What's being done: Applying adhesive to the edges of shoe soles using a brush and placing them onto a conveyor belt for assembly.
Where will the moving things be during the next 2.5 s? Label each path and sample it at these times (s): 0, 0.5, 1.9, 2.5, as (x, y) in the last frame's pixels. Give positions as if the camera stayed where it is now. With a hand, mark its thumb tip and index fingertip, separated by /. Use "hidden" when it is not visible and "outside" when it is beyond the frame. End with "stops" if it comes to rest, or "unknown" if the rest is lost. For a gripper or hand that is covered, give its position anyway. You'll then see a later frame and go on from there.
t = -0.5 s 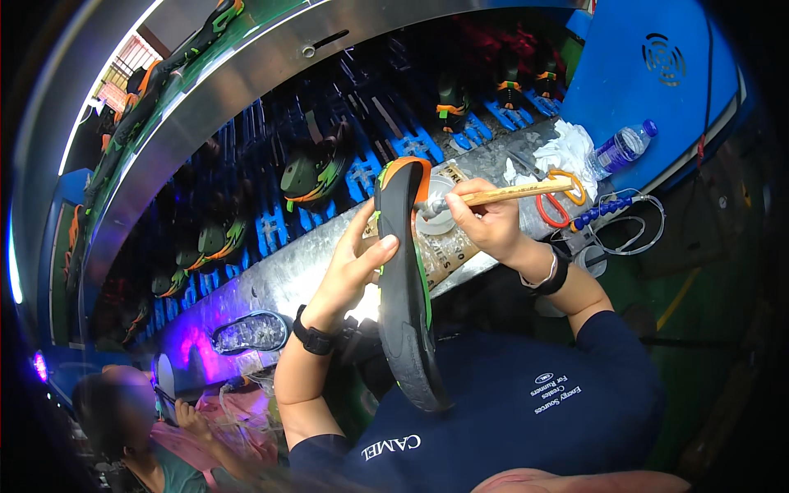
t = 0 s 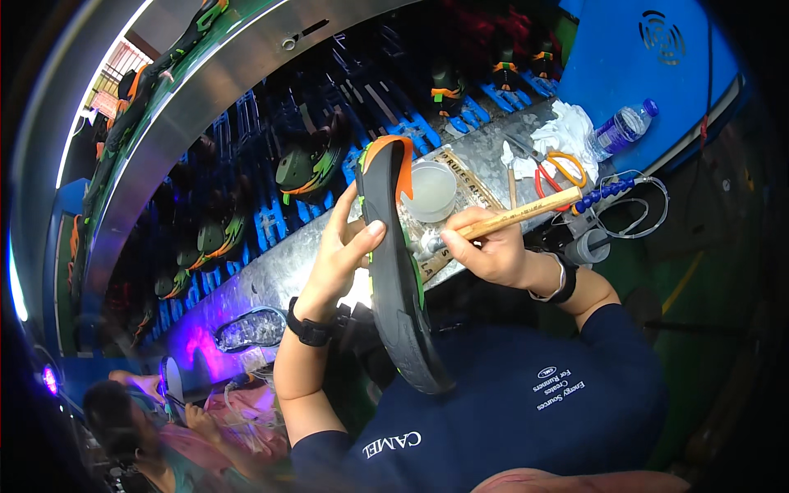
black shoe sole with orange and green trim: (394, 263) (394, 274) outside outside
wooden-handled glue brush: (505, 218) (523, 180) (627, 189) (616, 177)
left hand: (377, 226)/(358, 181) (385, 234)/(378, 186) outside (211, 31)/(179, 40)
right hand: (448, 240)/(448, 238) (474, 182)/(472, 180) (611, 179)/(604, 179) (601, 167)/(596, 170)

